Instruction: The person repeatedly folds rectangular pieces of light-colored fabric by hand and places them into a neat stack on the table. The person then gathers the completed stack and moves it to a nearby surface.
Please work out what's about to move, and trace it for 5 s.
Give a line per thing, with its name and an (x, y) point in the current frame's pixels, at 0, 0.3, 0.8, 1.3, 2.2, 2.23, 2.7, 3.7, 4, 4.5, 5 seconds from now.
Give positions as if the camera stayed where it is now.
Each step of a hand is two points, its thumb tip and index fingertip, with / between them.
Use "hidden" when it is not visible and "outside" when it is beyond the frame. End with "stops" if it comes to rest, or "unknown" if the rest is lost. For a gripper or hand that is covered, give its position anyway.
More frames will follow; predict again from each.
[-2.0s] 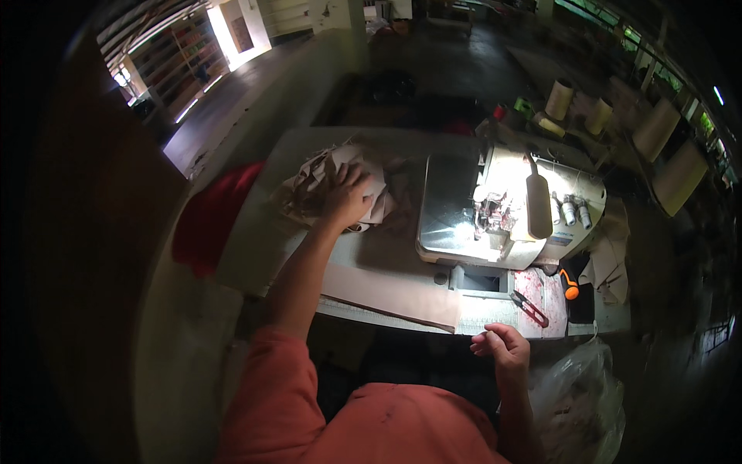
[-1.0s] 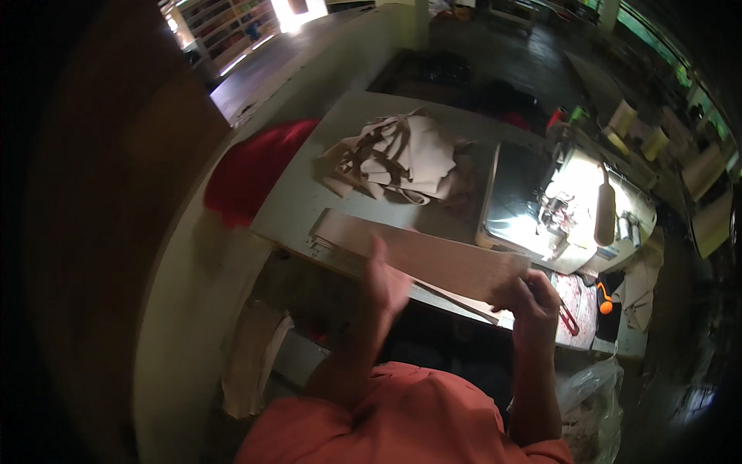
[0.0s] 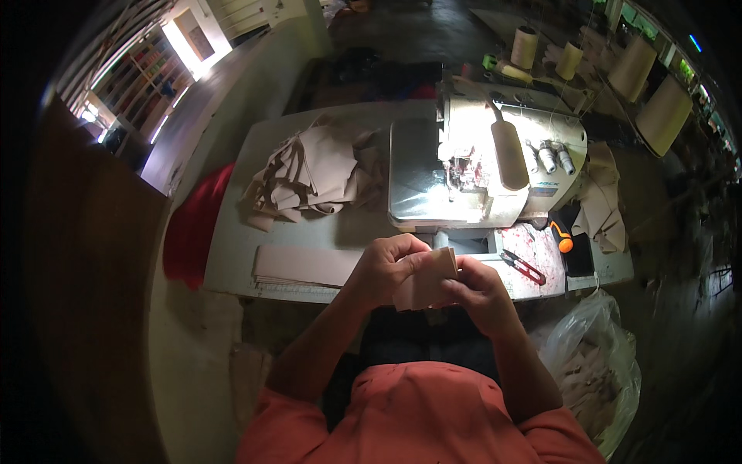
beige fabric strip: (425, 282) (427, 252) (434, 221) (425, 199) hidden hidden hidden hidden hidden hidden hidden
beige fabric strip: (330, 267) (330, 267) (330, 267) (330, 267) (346, 268) (343, 269) (351, 259) (428, 265) (428, 263) (438, 230) (426, 195)
left hand: (429, 254)/(429, 259) (431, 224)/(424, 223) (435, 207)/(437, 194) (421, 199)/(426, 181) (427, 274)/(423, 275) (425, 273)/(421, 274) (256, 258)/(267, 244) (429, 241)/(422, 247) (436, 232)/(428, 236) (432, 220)/(435, 211) (433, 216)/(438, 201)
right hand: (444, 281)/(436, 273) (444, 257)/(439, 256) (450, 233)/(444, 224) (462, 242)/(454, 232) (466, 280)/(461, 279) (457, 279)/(453, 278) (459, 254)/(453, 256) (437, 275)/(435, 253) (447, 262)/(440, 246) (451, 245)/(446, 240) (450, 230)/(444, 219)

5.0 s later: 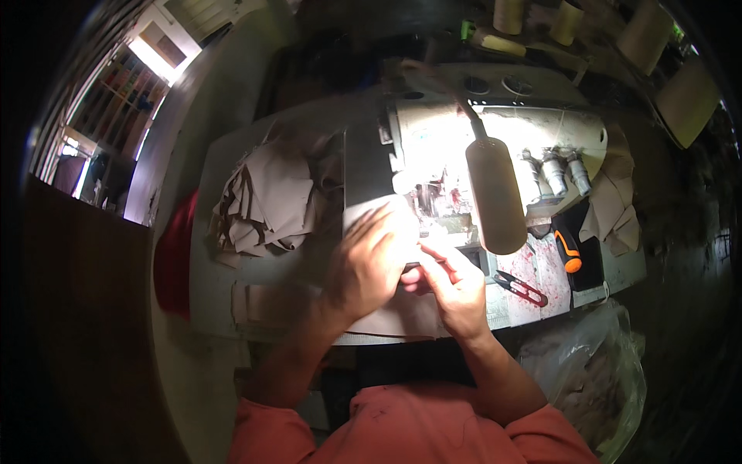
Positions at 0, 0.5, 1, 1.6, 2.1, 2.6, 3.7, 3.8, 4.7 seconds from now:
beige fabric strip: (397, 223) (367, 199) (370, 213) (307, 185) (369, 195) (320, 150) hidden hidden hidden
beige fabric strip: (371, 320) (371, 320) (371, 320) (371, 320) (371, 320) (371, 320) (319, 315) (316, 317) (394, 357)
left hand: (405, 253)/(409, 235) (395, 160)/(397, 145) (387, 166)/(385, 161) (359, 185)/(361, 187) (391, 144)/(398, 137) (290, 113)/(288, 106) (370, 328)/(381, 324) (303, 313)/(326, 294) (402, 329)/(410, 301)
right hand: (429, 265)/(422, 249) (458, 308)/(450, 297) (396, 271)/(384, 257) (427, 295)/(417, 284) (385, 218)/(374, 203) (439, 297)/(432, 287) (412, 302)/(411, 306) (414, 309)/(407, 308) (421, 352)/(415, 340)

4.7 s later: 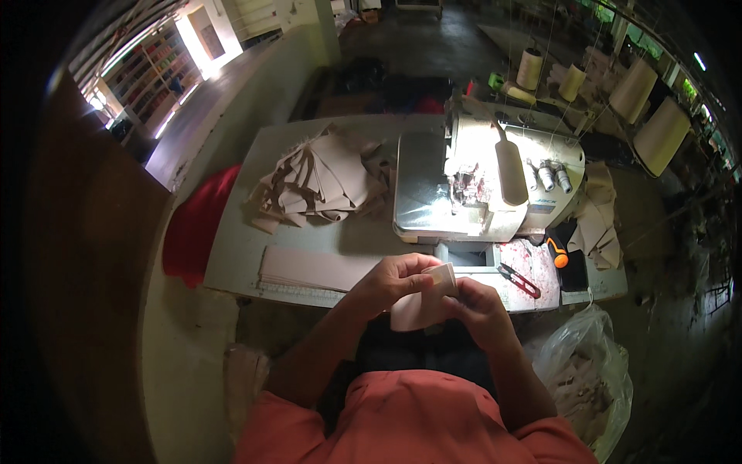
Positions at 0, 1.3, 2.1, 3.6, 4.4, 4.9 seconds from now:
beige fabric strip: (422, 302) (434, 212) hidden hidden hidden hidden
beige fabric strip: (336, 270) (336, 270) (359, 279) (357, 259) (428, 284) (438, 244)
left hand: (432, 277)/(434, 265) (434, 224)/(438, 209) (433, 294)/(430, 287) (254, 246)/(260, 231) (434, 259)/(430, 263) (437, 231)/(439, 225)
right hand: (444, 300)/(437, 294) (448, 240)/(441, 231) (494, 288)/(486, 281) (459, 261)/(453, 261) (440, 289)/(436, 284) (449, 256)/(448, 248)

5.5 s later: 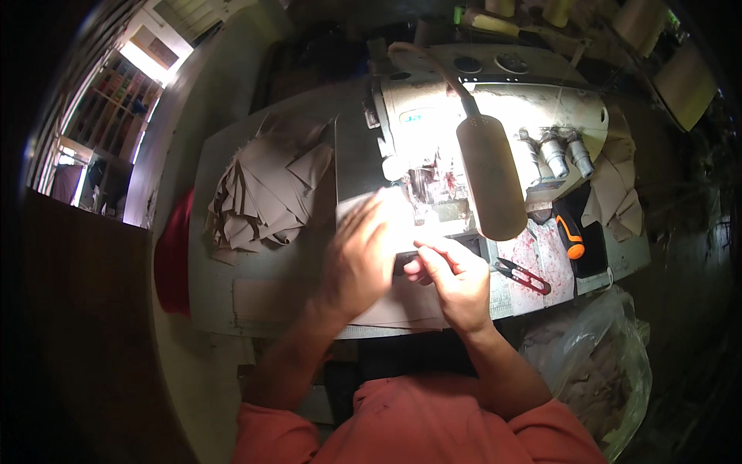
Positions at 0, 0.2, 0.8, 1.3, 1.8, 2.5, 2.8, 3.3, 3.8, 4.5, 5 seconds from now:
beige fabric strip: (392, 215) (386, 199) hidden hidden hidden hidden hidden hidden hidden hidden hidden
beige fabric strip: (296, 302) (296, 302) (333, 295) (323, 295) (319, 302) (400, 337) (403, 309) (406, 243) (396, 209) (337, 147) (337, 147)
beige fabric strip: hidden hidden hidden hidden hidden (294, 309) (294, 309) (294, 309) (294, 309) (328, 306) (329, 299)
left hand: (395, 238)/(397, 209) (384, 203)/(385, 178) (420, 301)/(415, 298) (415, 293)/(410, 293) (219, 301)/(230, 274) (402, 323)/(411, 289) (395, 283)/(392, 279) (398, 238)/(401, 221) (381, 221)/(390, 191) (423, 311)/(417, 307) (428, 297)/(423, 296)
right hand: (427, 255)/(419, 242) (462, 269)/(453, 260) (476, 309)/(469, 301) (446, 291)/(443, 287) (448, 305)/(435, 302) (413, 333)/(407, 320) (419, 320)/(417, 307) (423, 274)/(426, 253) (430, 264)/(421, 252) (490, 305)/(482, 297) (473, 300)/(469, 288)

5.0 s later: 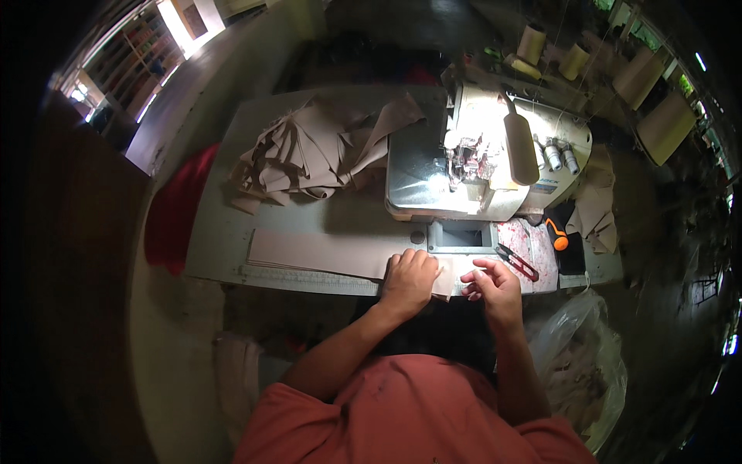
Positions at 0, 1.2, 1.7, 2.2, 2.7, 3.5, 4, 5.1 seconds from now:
beige fabric strip: (348, 255) (353, 257) (335, 248) (441, 258) (437, 270) (433, 209) (406, 165) hidden
beige fabric strip: hidden hidden hidden (331, 255) (331, 255) (331, 255) (331, 255) (352, 252)
left hand: (435, 270)/(430, 268) (350, 280)/(340, 267) (237, 234)/(249, 213) (447, 285)/(432, 230) (433, 247)/(431, 247) (434, 193)/(436, 181) (412, 175)/(423, 153) (400, 279)/(404, 282)
right hand: (477, 272)/(472, 264) (416, 254)/(424, 257) (457, 252)/(448, 252) (446, 268)/(438, 260) (444, 280)/(440, 274) (447, 222)/(441, 213) (466, 245)/(456, 235) (441, 246)/(436, 251)

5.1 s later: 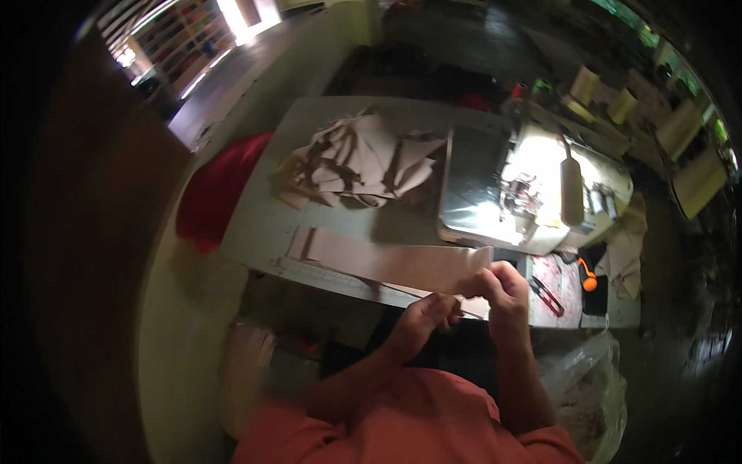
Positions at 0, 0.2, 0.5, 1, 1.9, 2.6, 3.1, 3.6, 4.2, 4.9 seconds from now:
beige fabric strip: (400, 263) (401, 261) (404, 286) (465, 300) (478, 238) (452, 170) hidden hidden hidden hidden
beige fabric strip: hidden hidden (421, 269) (421, 269) (421, 269) (421, 269) (421, 269) (391, 268) stops
left hand: (439, 297)/(441, 300) (302, 233)/(322, 218) (391, 252)/(384, 218) (476, 278)/(476, 266) (483, 221)/(488, 210) (476, 179)/(488, 165) (468, 293)/(467, 289) (475, 291)/(469, 289) (466, 278)/(465, 280) (373, 256)/(364, 237)
right hand: (484, 271)/(478, 275) (503, 280)/(494, 281) (486, 276)/(471, 275) (478, 305)/(474, 294) (491, 253)/(487, 242) (509, 284)/(502, 275) (518, 308)/(513, 299) (510, 304)/(505, 294) (483, 272)/(482, 271) (466, 289)/(460, 288)

